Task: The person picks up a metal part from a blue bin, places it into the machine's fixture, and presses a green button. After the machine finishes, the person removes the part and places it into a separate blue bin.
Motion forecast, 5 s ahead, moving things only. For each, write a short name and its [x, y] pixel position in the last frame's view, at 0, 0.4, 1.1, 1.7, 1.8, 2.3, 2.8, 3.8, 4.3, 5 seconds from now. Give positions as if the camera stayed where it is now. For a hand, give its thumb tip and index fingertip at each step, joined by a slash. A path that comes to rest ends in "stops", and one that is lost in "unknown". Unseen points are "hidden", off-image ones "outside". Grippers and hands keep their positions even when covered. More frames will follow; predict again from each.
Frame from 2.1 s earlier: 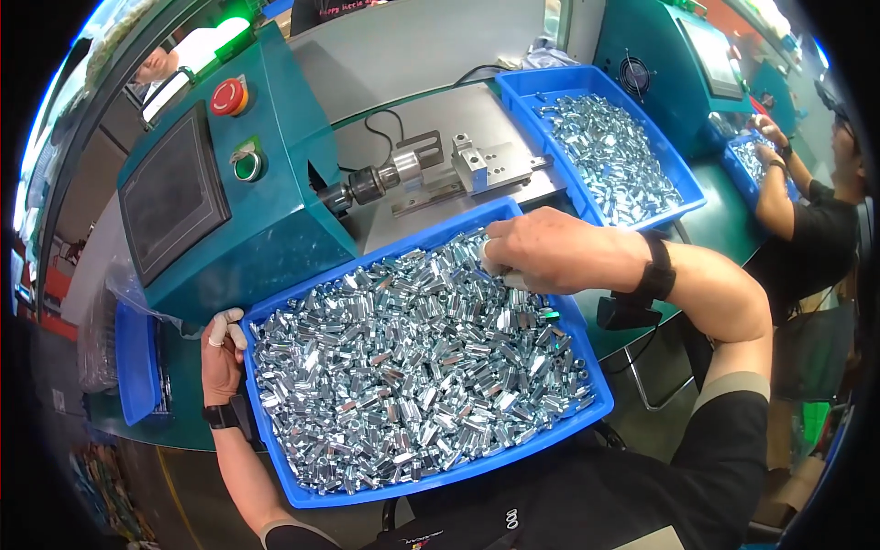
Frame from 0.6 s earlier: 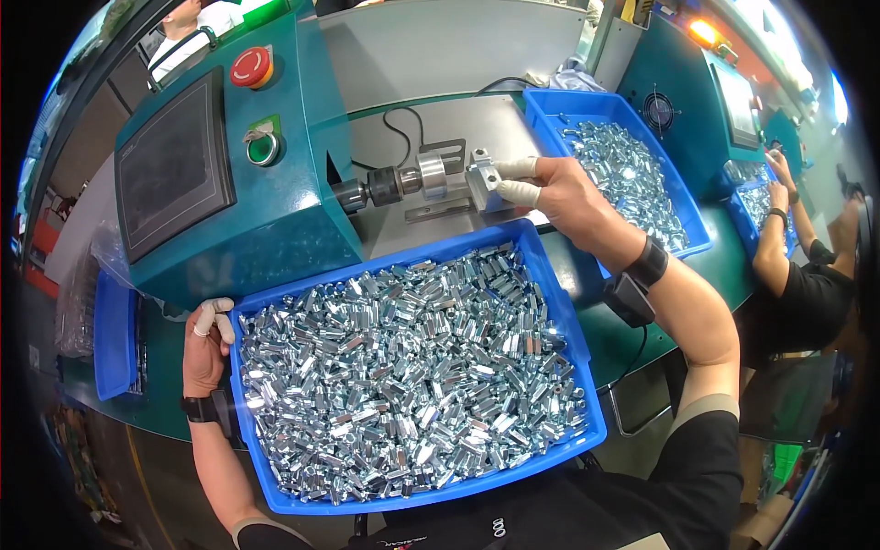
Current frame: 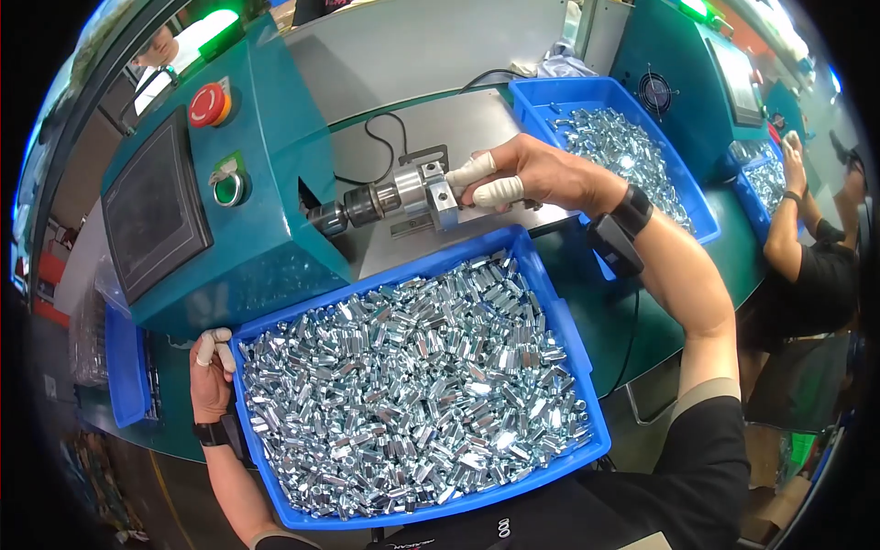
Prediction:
sliding metal fixture block: [440, 197] [437, 193] [475, 186] [476, 190] [476, 190] [476, 190] [476, 190] [475, 190] [440, 196] [440, 196]
small silver hex metal part: hidden hidden hidden hidden hidden [510, 284] [482, 160] hidden hidden hidden
right hand: [478, 205]/[453, 184] [471, 208]/[447, 185] [484, 160]/[482, 173] [504, 145]/[498, 112] [558, 140]/[553, 110] [536, 306]/[524, 294] [494, 174]/[495, 161] [491, 193]/[485, 179] [472, 210]/[451, 188] [475, 216]/[449, 193]

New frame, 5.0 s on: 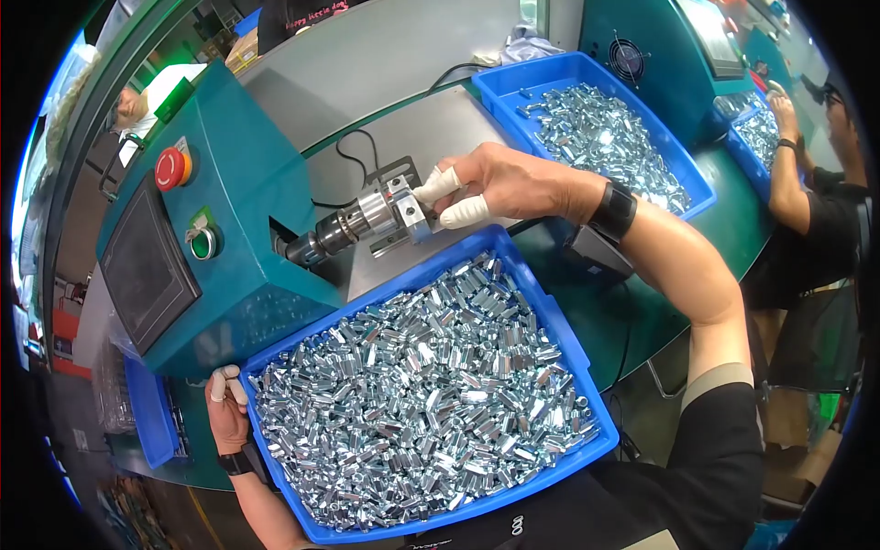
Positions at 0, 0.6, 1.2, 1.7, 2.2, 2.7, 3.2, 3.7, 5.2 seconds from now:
sliding metal fixture block: [408, 210] [409, 213] [410, 210] [407, 211] [414, 205] [424, 201] [418, 210] [412, 210] [435, 203]
left hand: [213, 370]/[234, 371] [212, 368]/[233, 370] [214, 369]/[234, 369] [212, 367]/[233, 367] [212, 383]/[201, 351] [238, 310]/[211, 247] [183, 388]/[185, 367] [210, 385]/[227, 379] [240, 339]/[209, 281]
right hand: [447, 224]/[420, 204] [442, 223]/[416, 205] [442, 221]/[415, 205] [438, 225]/[415, 212] [437, 212]/[421, 204] [438, 197]/[432, 193] [441, 215]/[423, 201] [436, 223]/[416, 198] [456, 197]/[442, 184]

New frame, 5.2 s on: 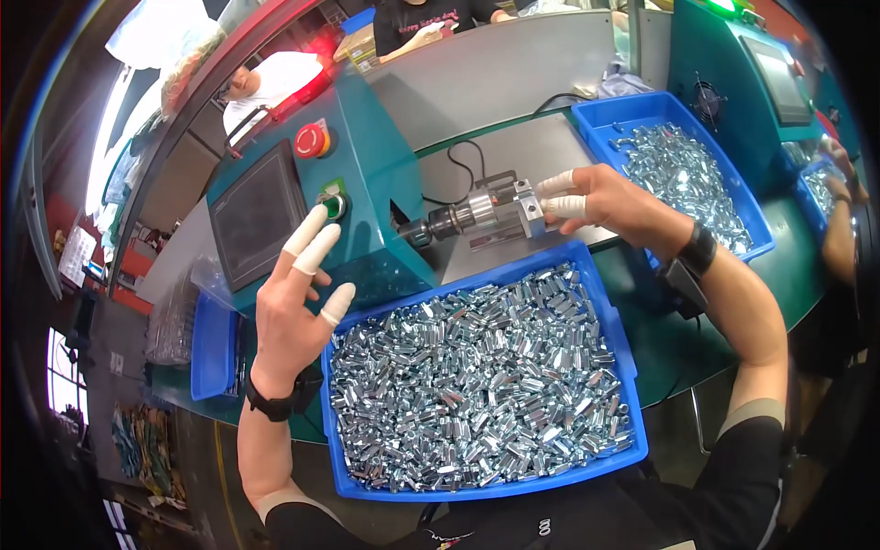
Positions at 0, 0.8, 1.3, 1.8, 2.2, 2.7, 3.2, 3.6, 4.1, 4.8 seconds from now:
left hand: [341, 291]/[328, 237] [277, 323]/[274, 298] [280, 341]/[291, 332] [284, 342]/[296, 334] [283, 342]/[295, 333] [285, 342]/[298, 335] [287, 338]/[298, 333] [320, 303]/[311, 261] [341, 272]/[329, 224] [279, 337]/[300, 337]
right hand: [547, 209]/[536, 197] [525, 188]/[530, 161] [540, 185]/[538, 174] [554, 184]/[538, 181] [557, 201]/[534, 182] [552, 228]/[539, 206] [542, 233]/[525, 215] [545, 232]/[525, 216] [541, 229]/[528, 210] [540, 239]/[521, 212]

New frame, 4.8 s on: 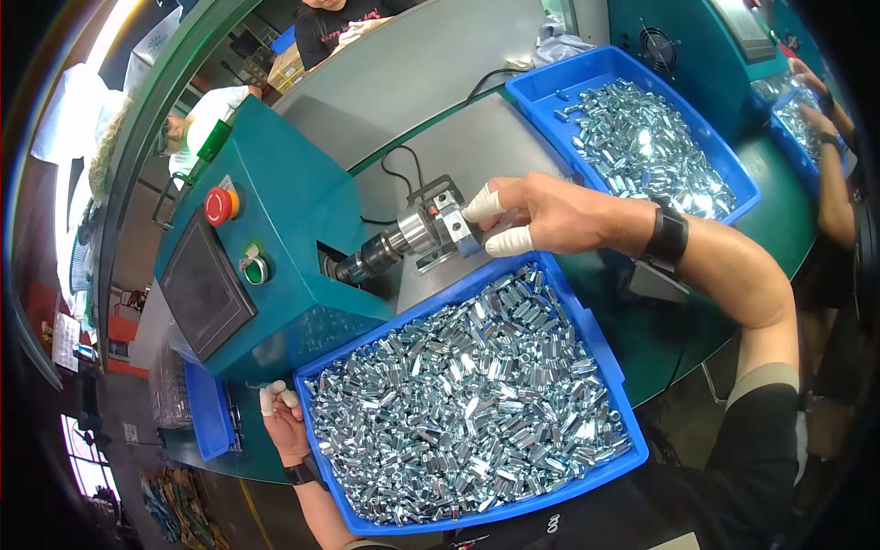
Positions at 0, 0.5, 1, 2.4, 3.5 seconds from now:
left hand: [262, 388]/[282, 384] [264, 388]/[284, 383] [265, 387]/[284, 383] [262, 386]/[282, 382] [298, 334]/[277, 296]

